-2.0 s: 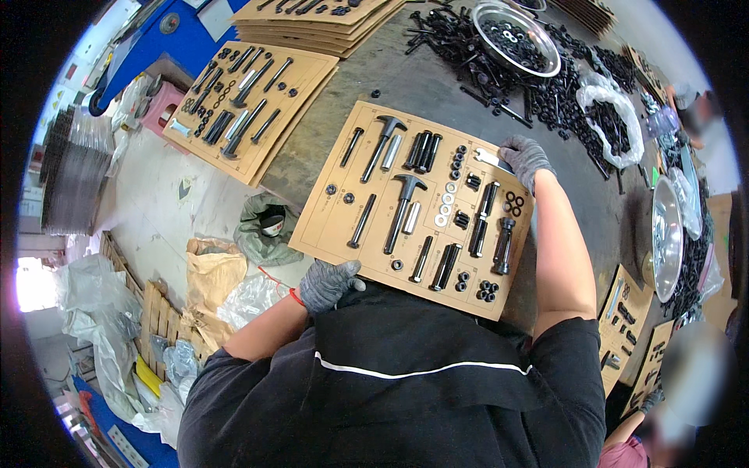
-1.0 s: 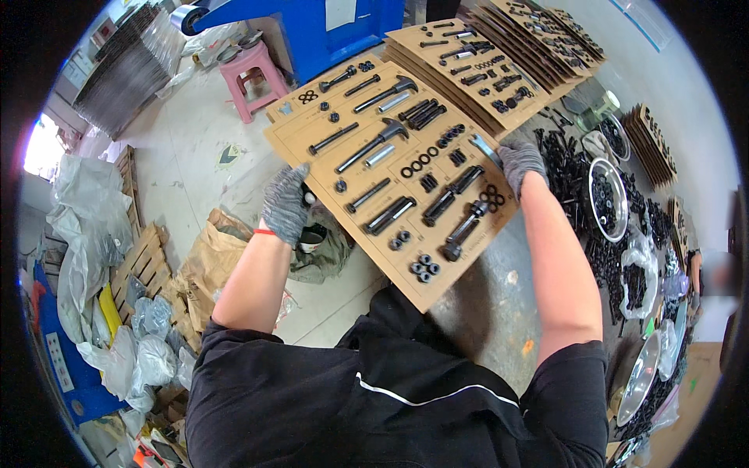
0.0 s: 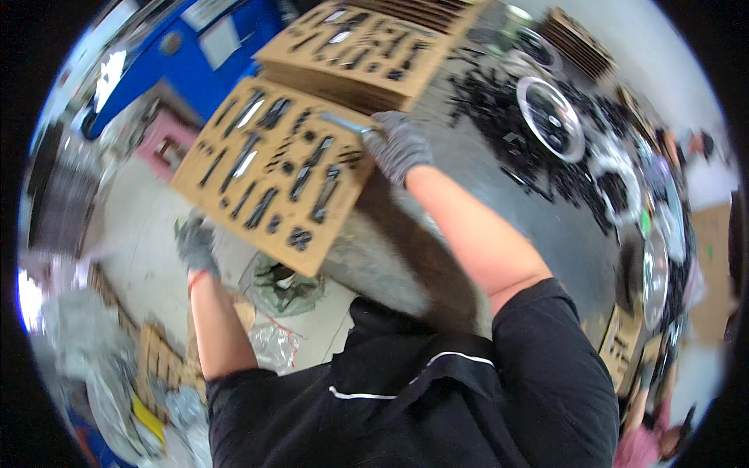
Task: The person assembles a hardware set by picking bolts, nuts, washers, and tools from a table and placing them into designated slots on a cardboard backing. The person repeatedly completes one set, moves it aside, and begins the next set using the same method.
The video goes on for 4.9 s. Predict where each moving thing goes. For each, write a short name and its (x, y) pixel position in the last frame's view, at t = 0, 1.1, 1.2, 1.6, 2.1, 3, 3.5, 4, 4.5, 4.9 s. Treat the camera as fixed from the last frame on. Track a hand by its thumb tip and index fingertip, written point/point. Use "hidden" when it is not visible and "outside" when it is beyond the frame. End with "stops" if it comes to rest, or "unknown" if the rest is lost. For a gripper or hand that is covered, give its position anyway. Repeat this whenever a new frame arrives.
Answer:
fully filled cardboard hardware card: (276, 166) (297, 165) stops
partly filled cardboard hardware card: (619, 342) (619, 342) (644, 395) (640, 396) (594, 371) (516, 282) (510, 266) stops
left hand: (194, 220)/(198, 218) (534, 373)/(563, 359) (537, 370)/(564, 360) (527, 382)/(555, 370) (503, 393)/(513, 380) (428, 325)/(417, 335) (450, 188)/(432, 183) (452, 171)/(436, 174) stops
right hand: (370, 133)/(378, 118) (570, 426)/(573, 415) (569, 424)/(576, 413) (566, 430)/(573, 414) (540, 433)/(540, 410) (485, 391)/(466, 380) (581, 271)/(580, 272) (564, 163)/(565, 161) (558, 200)/(560, 198) (540, 216)/(540, 212)

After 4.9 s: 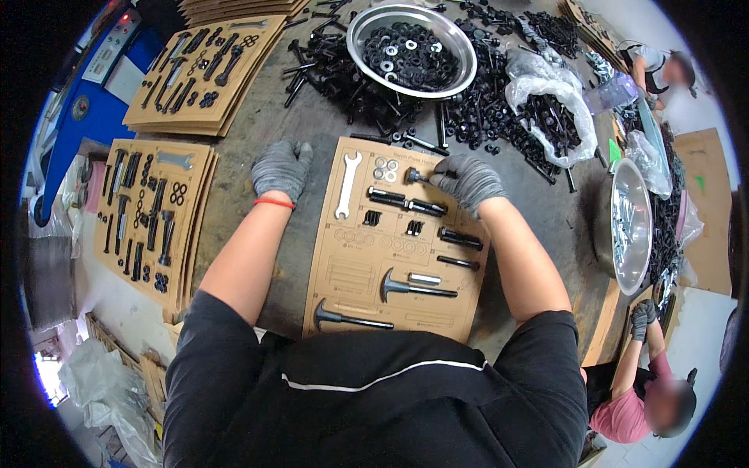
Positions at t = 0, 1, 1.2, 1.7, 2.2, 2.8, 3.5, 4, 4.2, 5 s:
thick black hex bolt: hidden (463, 182) (450, 181) (440, 178) stops
left hand: (305, 148)/(293, 150) (414, 184)/(413, 163) (410, 184)/(409, 165) (413, 184)/(408, 167) (318, 185)/(308, 164) (317, 181)/(309, 170) (320, 177)/(312, 170) stops
right hand: (438, 170)/(442, 164) (476, 196)/(480, 181) (466, 189)/(467, 175) (456, 185)/(458, 175) (479, 133)/(479, 119) (447, 71)/(448, 44) (442, 55)/(451, 32) (436, 55)/(444, 34) (447, 55)/(458, 40) (448, 72)/(450, 61)

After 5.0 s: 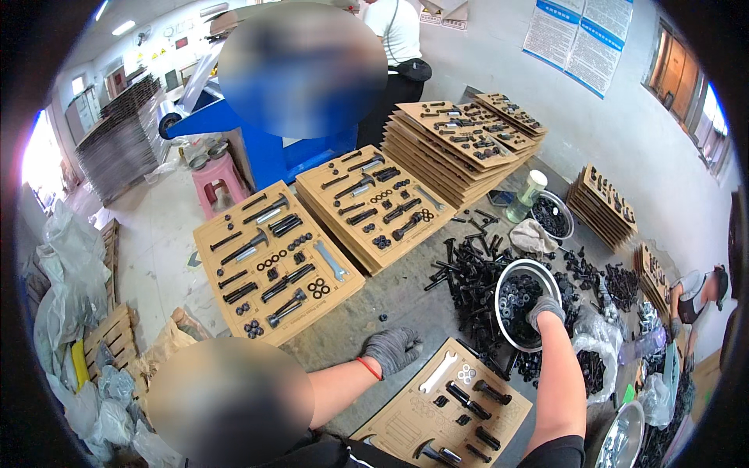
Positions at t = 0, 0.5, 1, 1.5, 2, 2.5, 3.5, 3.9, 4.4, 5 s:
bunch of flat washers: hidden hidden hidden (514, 323) (513, 339) (463, 392) (455, 414) (445, 418) stops
left hand: (419, 348)/(414, 340) (498, 341)/(490, 326) (528, 321)/(528, 320) (515, 328)/(515, 326) (513, 351)/(513, 333) (460, 403)/(460, 396) (431, 416)/(430, 408) (438, 421)/(443, 414) (425, 428)/(437, 417) (426, 435)/(444, 421)
right hand: (535, 315)/(539, 306) (537, 318)/(535, 314) (563, 316)/(562, 316) (554, 317)/(554, 314) (528, 341)/(530, 333) (465, 404)/(464, 398) (471, 437)/(477, 436) (453, 432)/(463, 430) (433, 440)/(448, 424) (435, 443)/(454, 428)

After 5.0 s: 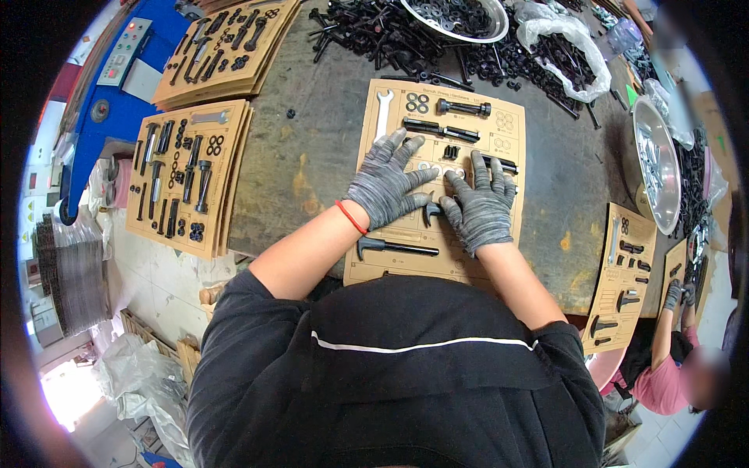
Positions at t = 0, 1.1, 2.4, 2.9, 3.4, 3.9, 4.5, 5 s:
bunch of four black bolts: hidden hidden (327, 75) (319, 173) (306, 172) (306, 167) (388, 198) (397, 195)
left hand: (426, 198)/(434, 170) (317, 51)/(313, 47) (328, 87)/(318, 87) (295, 176)/(288, 177) (294, 186)/(290, 173) (280, 199)/(274, 195) (375, 211)/(374, 178) (386, 206)/(386, 181)
right hand: (445, 202)/(453, 173) (542, 184)/(552, 175) (544, 182)/(554, 174) (418, 144)/(412, 124) (341, 158)/(336, 146) (361, 147)/(356, 137) (413, 216)/(416, 205) (422, 215)/(428, 193)

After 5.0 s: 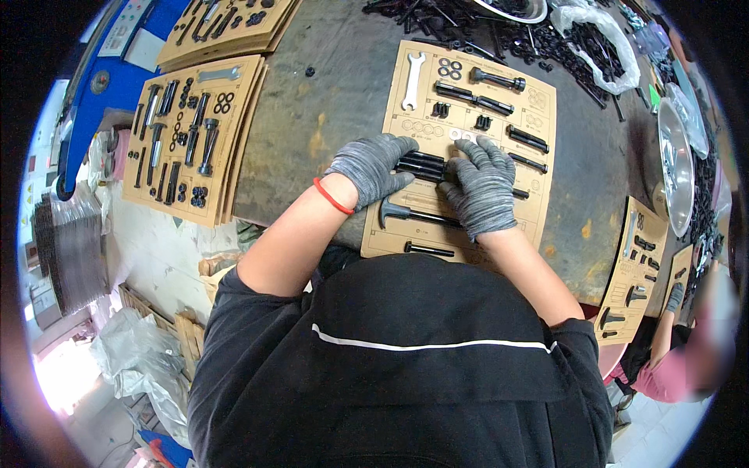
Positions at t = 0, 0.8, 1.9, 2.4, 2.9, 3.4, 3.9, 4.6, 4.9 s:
partly filled cardboard hardware card: (466, 146) (466, 146) (466, 146) (466, 146) (466, 146) (466, 146) (466, 146) (460, 158) (425, 164)
long black bolt: hidden hidden (500, 222) (450, 214) stops
silver metal sleeve: hidden hidden hidden hidden hidden (535, 142) (425, 205) (369, 208) (369, 208)
left hand: (407, 176)/(408, 150) (355, 100)/(343, 87) (361, 90)/(350, 80) (337, 97)/(327, 88) (355, 93)/(343, 85) (362, 92)/(349, 84) (366, 90)/(355, 80) (387, 112)/(409, 103) (346, 114)/(354, 107)
right hand: (445, 188)/(453, 165) (598, 75)/(607, 72) (515, 230)/(518, 221) (585, 203)/(591, 189) (658, 163)/(663, 161) (549, 163)/(556, 150) (446, 209)/(451, 196) (536, 185)/(547, 163) (513, 178)/(522, 152)

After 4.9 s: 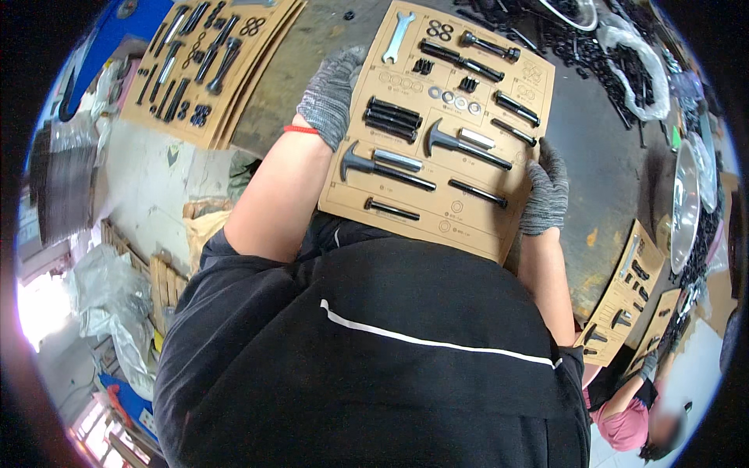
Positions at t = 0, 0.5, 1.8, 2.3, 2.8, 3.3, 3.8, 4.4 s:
partly filled cardboard hardware card: (439, 126) (420, 116) (434, 108) stops
handful of black nuts: hidden hidden (579, 88) (578, 75) (568, 144) (571, 144) (565, 147) (565, 148)
left hand: (370, 53)/(379, 52) (325, 63)/(318, 48) (322, 61)/(318, 53) (322, 59)/(320, 51) (425, 15)/(422, 0) (561, 159)/(563, 145) (546, 168)/(548, 150) (549, 174)/(552, 161)
right hand: (527, 163)/(541, 140) (519, 150)/(523, 130) (568, 114)/(594, 101) (559, 79)/(569, 79) (559, 158)/(589, 146) (572, 167)/(579, 158) (566, 180)/(571, 170) (562, 180)/(566, 172)

